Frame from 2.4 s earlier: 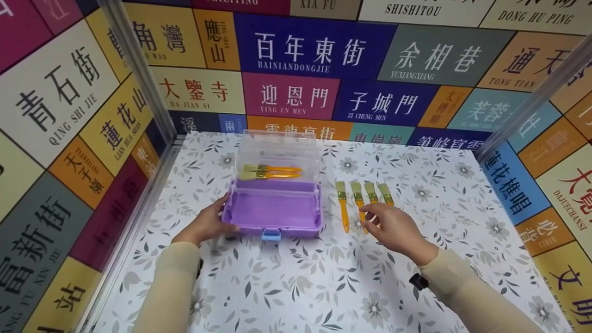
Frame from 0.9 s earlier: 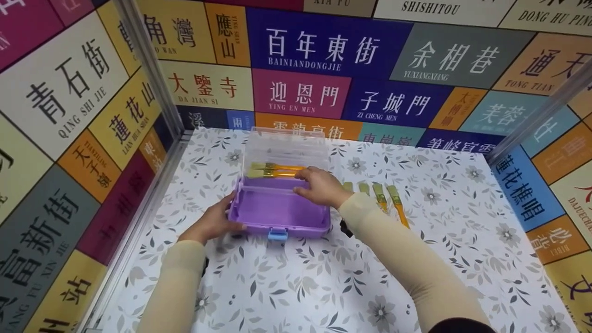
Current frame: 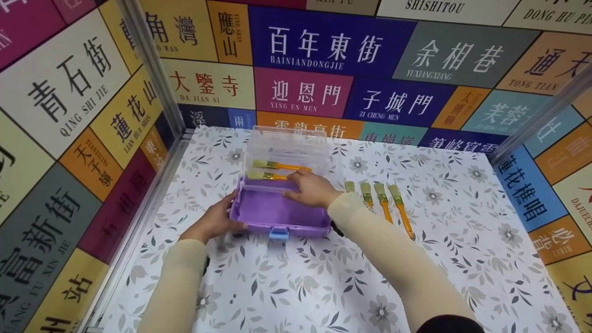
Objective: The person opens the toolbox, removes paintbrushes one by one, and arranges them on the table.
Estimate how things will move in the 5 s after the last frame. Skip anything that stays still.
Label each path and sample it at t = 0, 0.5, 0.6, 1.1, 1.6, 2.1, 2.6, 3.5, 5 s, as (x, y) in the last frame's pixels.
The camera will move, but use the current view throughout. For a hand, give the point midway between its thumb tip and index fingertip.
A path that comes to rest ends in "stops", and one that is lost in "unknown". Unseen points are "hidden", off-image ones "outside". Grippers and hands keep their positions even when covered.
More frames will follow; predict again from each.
orange-handled paintbrush: (277, 177) (278, 182) (278, 183) (278, 187) (278, 188) (280, 186) (282, 185) (299, 185) (392, 234)
right hand: (291, 182) (292, 184) (292, 184) (291, 185) (291, 188) (294, 185) (296, 184) (315, 187) (408, 241)

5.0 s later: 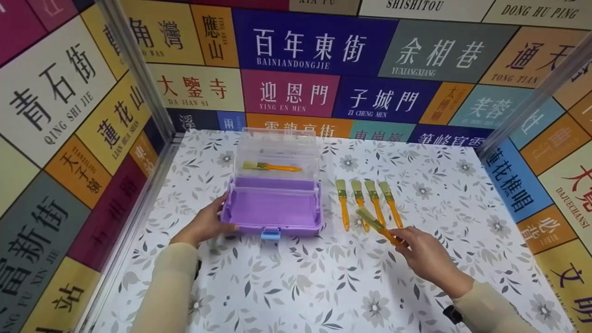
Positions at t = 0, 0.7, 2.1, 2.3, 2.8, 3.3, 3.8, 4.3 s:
orange-handled paintbrush: (382, 229) (401, 207) (410, 203) stops
right hand: (397, 236) (418, 219) (420, 207) stops

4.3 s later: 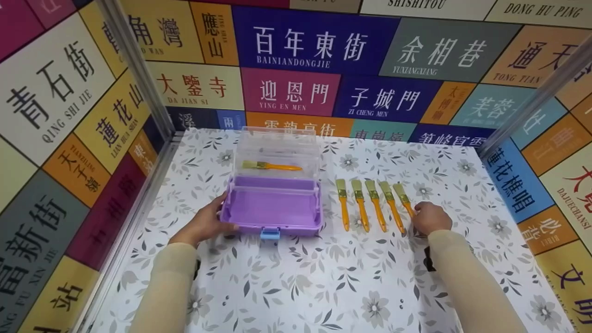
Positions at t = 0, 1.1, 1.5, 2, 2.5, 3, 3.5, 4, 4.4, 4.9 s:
orange-handled paintbrush: (272, 166) (272, 166) (272, 166) (272, 166) (272, 166) (270, 166) (270, 168) (267, 183) stops
right hand: (421, 208) (364, 193) (322, 185) (292, 181) (285, 177) (285, 178) (283, 175) (284, 186) stops

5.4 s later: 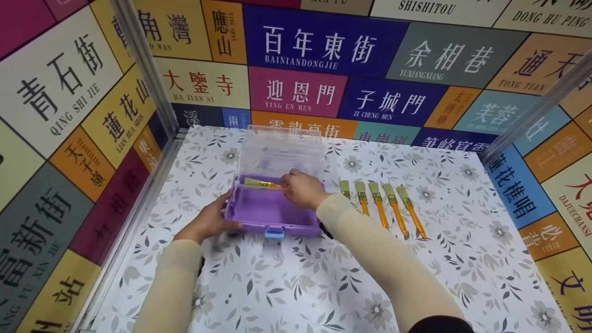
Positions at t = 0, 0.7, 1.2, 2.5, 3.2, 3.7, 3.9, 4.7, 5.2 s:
orange-handled paintbrush: (274, 185) (273, 186) (274, 185) (337, 205) (389, 232) (405, 232) (411, 226) (425, 209) (431, 207)
right hand: (289, 184) (288, 184) (291, 183) (357, 206) (407, 239) (422, 239) (428, 234) (438, 214) (441, 212)

